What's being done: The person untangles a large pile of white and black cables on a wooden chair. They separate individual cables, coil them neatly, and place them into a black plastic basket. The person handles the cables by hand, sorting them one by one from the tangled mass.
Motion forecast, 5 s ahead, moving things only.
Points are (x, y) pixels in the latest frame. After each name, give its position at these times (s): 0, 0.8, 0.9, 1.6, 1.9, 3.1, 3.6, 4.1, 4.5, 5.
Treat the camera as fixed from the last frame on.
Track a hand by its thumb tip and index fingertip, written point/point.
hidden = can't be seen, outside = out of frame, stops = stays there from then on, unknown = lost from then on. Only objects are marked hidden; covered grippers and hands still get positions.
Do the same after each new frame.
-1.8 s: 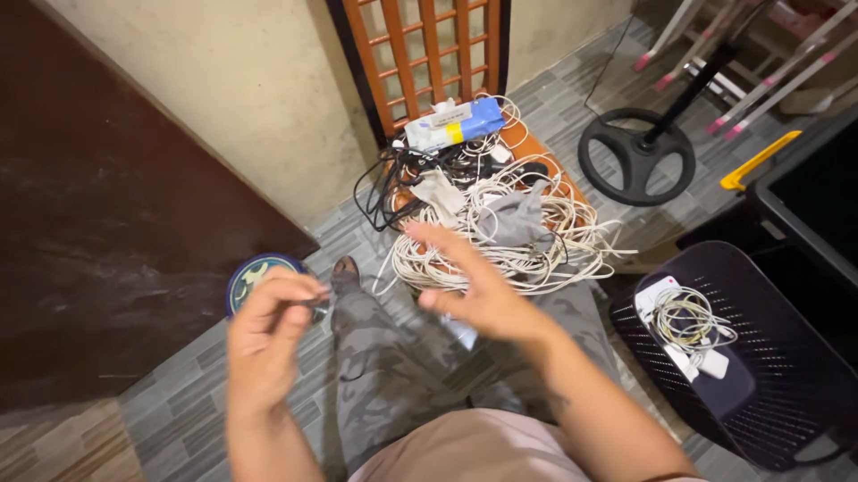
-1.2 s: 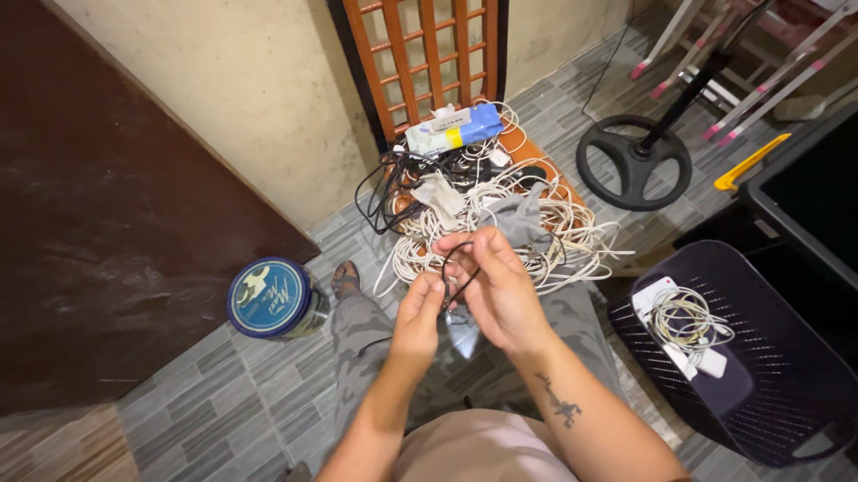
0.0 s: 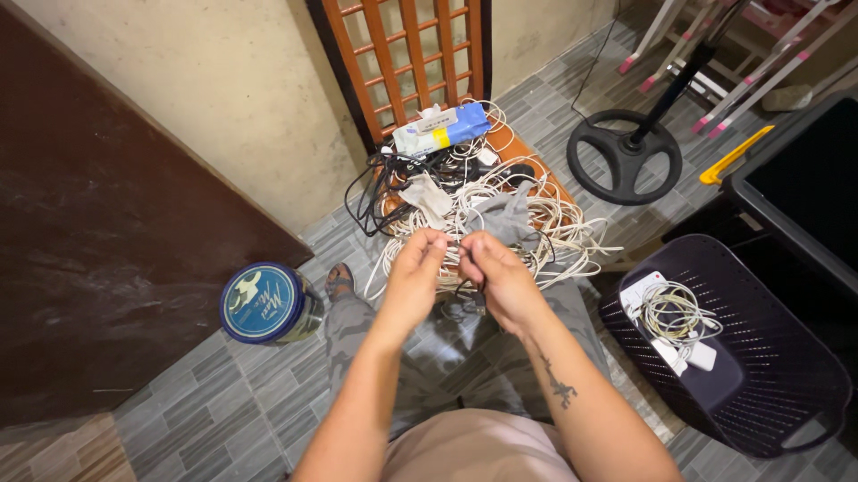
short black cable: (463, 272) (539, 250) (546, 253) (604, 247) (662, 290) (663, 328) stops
white wet wipe: (425, 197) (425, 197) (425, 197) (425, 197) (425, 197) (425, 197) (416, 196) (460, 281) (494, 272) (500, 265)
white charging cable: hidden hidden hidden hidden hidden hidden hidden hidden (423, 221) (434, 130)
left hand: (444, 242)/(450, 243) (481, 287)/(483, 287) (484, 280)/(485, 277) (611, 256)/(614, 240) (672, 275)/(670, 269) (497, 261)/(500, 251) (445, 223)/(431, 210) (471, 309)/(473, 301) (428, 219)/(421, 213) (436, 138)/(446, 143)
right hand: (476, 241)/(462, 252) (555, 207)/(546, 215) (555, 211)/(547, 217) (637, 245)/(638, 216) (685, 281)/(669, 270) (625, 268)/(629, 250) (473, 269)/(470, 257) (483, 283)/(475, 274) (524, 266)/(514, 254) (521, 267)/(516, 249)

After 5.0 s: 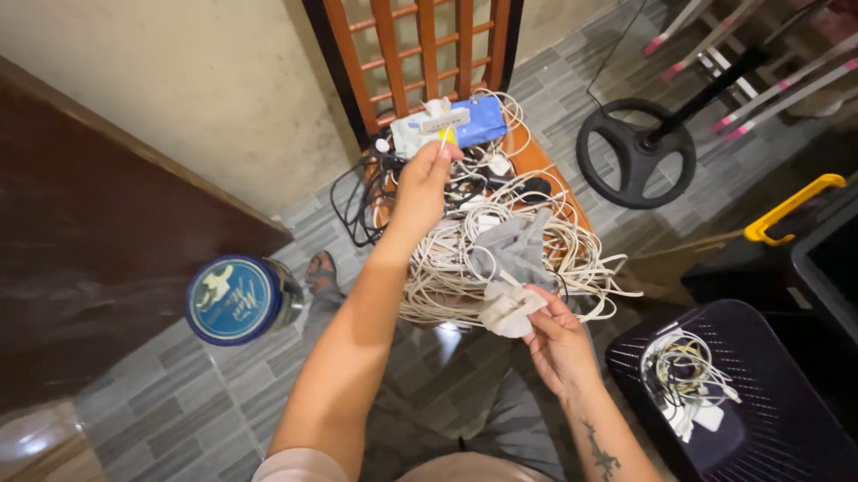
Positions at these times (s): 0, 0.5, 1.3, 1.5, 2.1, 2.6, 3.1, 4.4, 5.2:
white wet wipe: (509, 309) (519, 311) (511, 331) (461, 350) (439, 408) (482, 347) (538, 304) (429, 336) (464, 273)
white charging cable: (445, 145) (471, 62) (462, 287) (438, 287) (342, 312) (475, 405) (483, 359) (416, 408) (382, 337)
left hand: (447, 156)/(458, 161) (484, 100)/(503, 115) (470, 299)/(507, 285) (456, 320)/(484, 293) (380, 326)/(403, 309) (452, 352)/(472, 321) (450, 380)/(451, 394) (406, 428)/(411, 434) (392, 388)/(405, 380)
right hand: (532, 311)/(527, 288) (543, 315)/(538, 290) (532, 330)/(532, 297) (469, 344)/(469, 321) (443, 393)/(433, 378) (496, 343)/(498, 316) (572, 317)/(581, 289) (451, 345)/(478, 309) (494, 290)/(530, 251)

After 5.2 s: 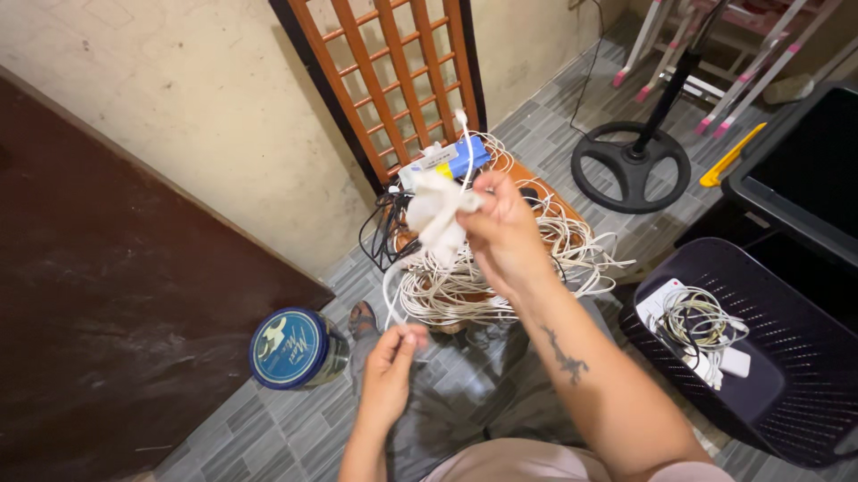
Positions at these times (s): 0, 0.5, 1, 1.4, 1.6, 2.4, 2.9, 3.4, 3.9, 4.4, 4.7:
white wet wipe: (438, 212) (431, 290) (465, 254) (450, 268) (445, 295) (431, 317) (437, 346) (440, 323) (471, 326) (486, 259) (467, 227)
white charging cable: (393, 278) (443, 245) (455, 317) (435, 288) (431, 260) (412, 271) (279, 245) (422, 293) (295, 263) (206, 273) (283, 268)
left hand: (412, 336)/(422, 332) (442, 325)/(449, 316) (447, 343)/(451, 348) (405, 285)/(411, 269) (436, 264)/(437, 248) (406, 255)/(410, 255) (121, 258)/(171, 230) (416, 292)/(427, 296) (130, 240)/(159, 265) (47, 302)/(83, 318) (238, 287)/(255, 296)
right hand: (458, 216)/(477, 184) (448, 284)/(466, 259) (484, 260)/(494, 222) (472, 266)/(459, 246) (442, 277)/(434, 258) (425, 283)/(412, 293) (423, 314)/(415, 327) (435, 292)/(428, 303) (460, 296)/(455, 309) (509, 238)/(495, 239) (498, 205)/(484, 208)

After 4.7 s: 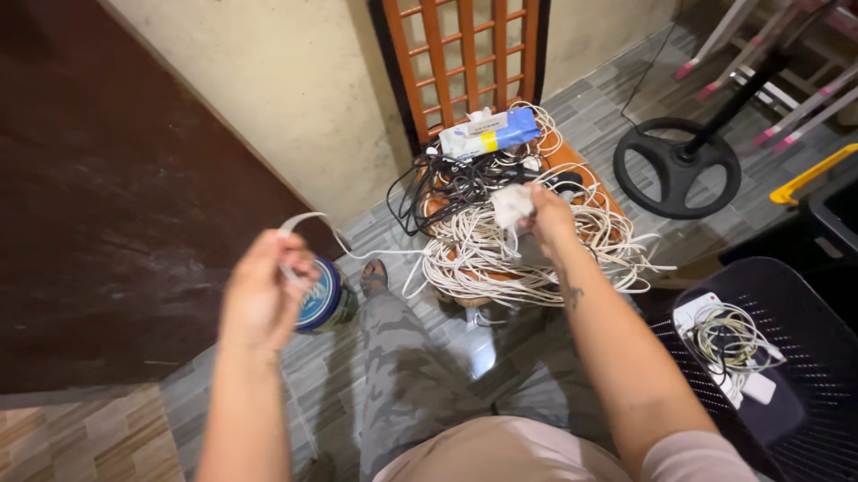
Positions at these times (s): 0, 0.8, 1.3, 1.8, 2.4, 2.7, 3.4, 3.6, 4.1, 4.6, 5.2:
white wet wipe: (511, 206) (489, 202) stops
white charging cable: (319, 221) (406, 259) (426, 219) (415, 227) (358, 220) (377, 248) (424, 257) (413, 279) (402, 284) (377, 288) (403, 240)
grey cloth: (568, 220) (586, 200) (473, 259) (457, 283) (474, 333) (460, 331) (431, 306) (422, 298) (466, 236) (525, 220) (477, 258)
left hand: (272, 234)/(288, 245) (387, 242)/(396, 233) (437, 230)/(442, 226) (435, 233)/(435, 232) (295, 180)/(293, 173) (336, 212)/(358, 207) (422, 270)/(414, 271) (414, 293)/(405, 294) (305, 358)/(310, 370) (213, 373)/(222, 384) (385, 230)/(397, 227)
right hand: (538, 188)/(522, 188) (606, 197)/(601, 196) (488, 252)/(483, 254) (450, 252)/(438, 245) (480, 301)/(465, 299) (467, 301)/(459, 304) (438, 254)/(419, 254) (432, 256)/(412, 258) (509, 208)/(486, 199) (567, 203)/(548, 190) (469, 224)/(467, 215)

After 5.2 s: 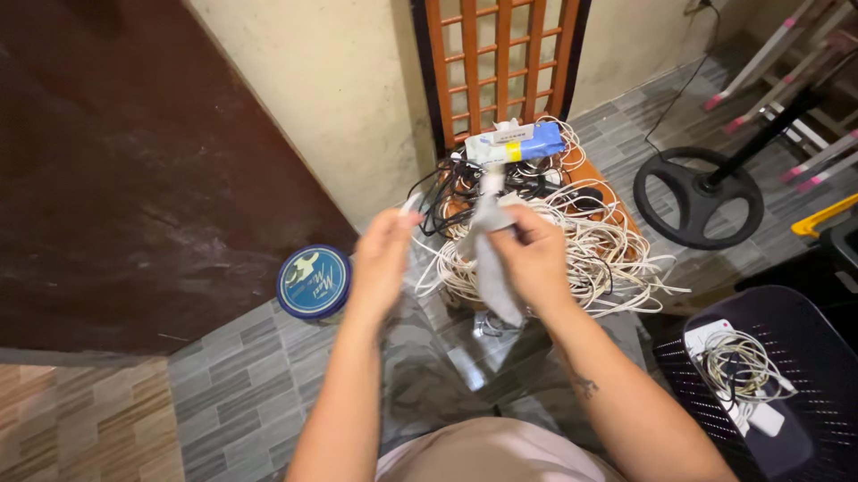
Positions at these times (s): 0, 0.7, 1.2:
white charging cable: (422, 234) (404, 208) (454, 228)
grey cloth: (493, 257) (535, 209) (493, 212)
left hand: (406, 223)/(417, 223) (410, 213)/(425, 221) (466, 233)/(474, 221)
right hand: (488, 225)/(487, 216) (559, 188)/(559, 175) (477, 249)/(476, 239)

